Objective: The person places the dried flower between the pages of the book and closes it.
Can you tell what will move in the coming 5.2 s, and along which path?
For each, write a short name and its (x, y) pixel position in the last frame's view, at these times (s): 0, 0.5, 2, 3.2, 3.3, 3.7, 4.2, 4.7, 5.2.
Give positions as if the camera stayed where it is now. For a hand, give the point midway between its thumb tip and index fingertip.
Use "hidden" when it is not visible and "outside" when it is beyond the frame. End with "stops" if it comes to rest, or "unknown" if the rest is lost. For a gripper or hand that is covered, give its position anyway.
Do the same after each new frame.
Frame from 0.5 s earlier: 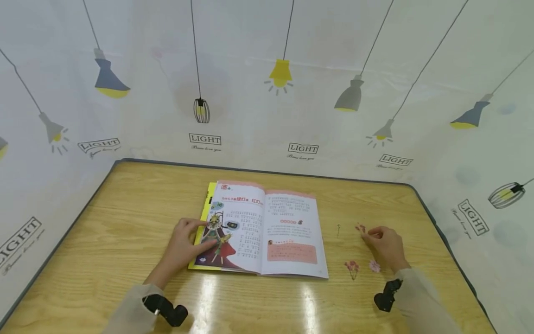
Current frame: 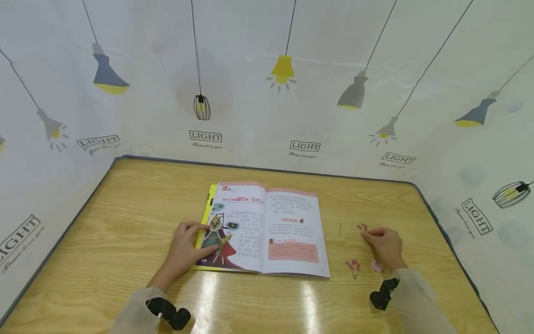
red forked dried flower: (362, 228) (361, 228) (319, 216) (273, 213) (271, 215) stops
right hand: (361, 231) (360, 233) (322, 220) (276, 215) (275, 216) (272, 218) (272, 219) (276, 219) (304, 223)

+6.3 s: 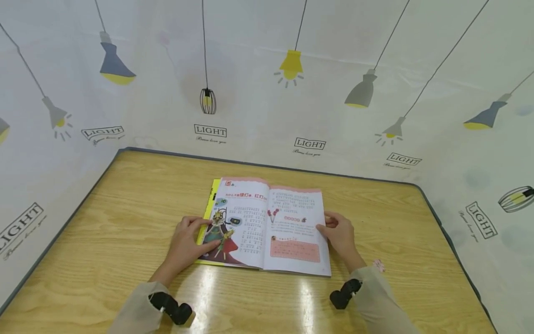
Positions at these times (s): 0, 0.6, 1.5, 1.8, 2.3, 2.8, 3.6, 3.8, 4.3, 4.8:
left hand: (220, 228) (220, 229) (220, 229) (220, 228) (221, 224) (245, 204) (269, 205) (259, 205) (236, 210) (222, 217)
right hand: (319, 217) (321, 215) (318, 199) (313, 194) (303, 188) (287, 182) (261, 180) (257, 179) (271, 180) (316, 189)

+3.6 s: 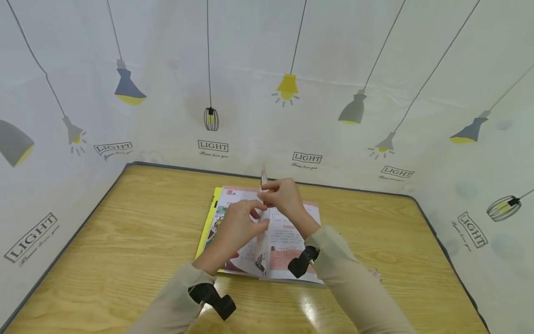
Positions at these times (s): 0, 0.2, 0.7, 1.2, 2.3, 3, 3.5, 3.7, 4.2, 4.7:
left hand: (269, 213) (258, 213) (237, 219) (223, 226) (218, 236) stops
right hand: (261, 190) (257, 189) (270, 191) (313, 199) (340, 233) (337, 234) (338, 236) (338, 234) (333, 234) (336, 227)

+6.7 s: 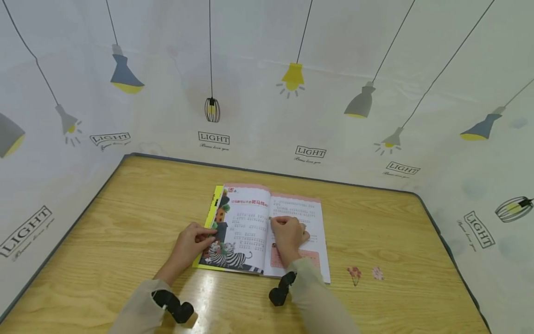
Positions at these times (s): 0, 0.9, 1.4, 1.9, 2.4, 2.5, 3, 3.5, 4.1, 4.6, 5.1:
right hand: (274, 217) (294, 219) (318, 220) (319, 217) (319, 216) (320, 216) (321, 212) (311, 194) (287, 185) (272, 182) (260, 180)

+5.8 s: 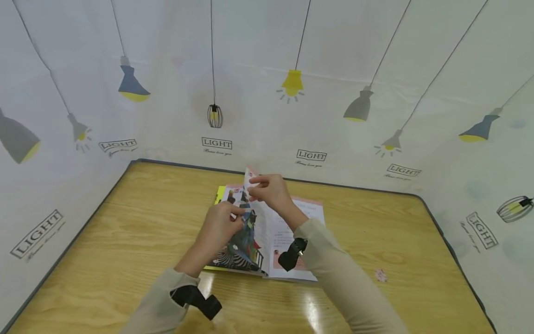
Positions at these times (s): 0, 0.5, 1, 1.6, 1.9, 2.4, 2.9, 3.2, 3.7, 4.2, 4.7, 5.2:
pale pink dried blossom: (380, 275) (380, 275) (380, 275) (380, 275) (381, 274) (381, 274) (382, 274) (381, 270) (363, 250) (326, 233) (294, 227) (278, 225)
left hand: (245, 213) (232, 219) (226, 229) stops
right hand: (250, 184) (293, 192) (337, 210) (371, 247) (378, 261) (379, 266) (378, 269) (378, 264) (360, 243) (325, 228) (296, 223) (280, 221)

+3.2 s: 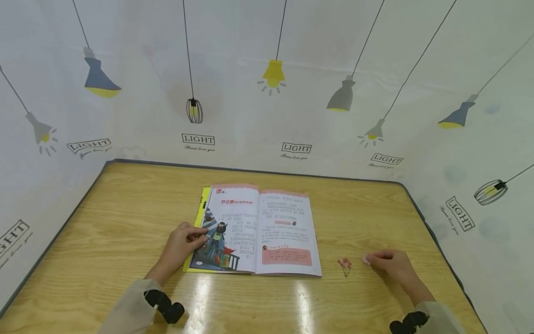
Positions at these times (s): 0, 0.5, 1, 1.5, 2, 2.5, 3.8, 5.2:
pale pink dried blossom: (367, 259) (349, 241) (313, 226) (281, 222) (265, 220) stops
right hand: (365, 253) (347, 234) (312, 221) (283, 218) (267, 217) (264, 217) (305, 209) (309, 206)

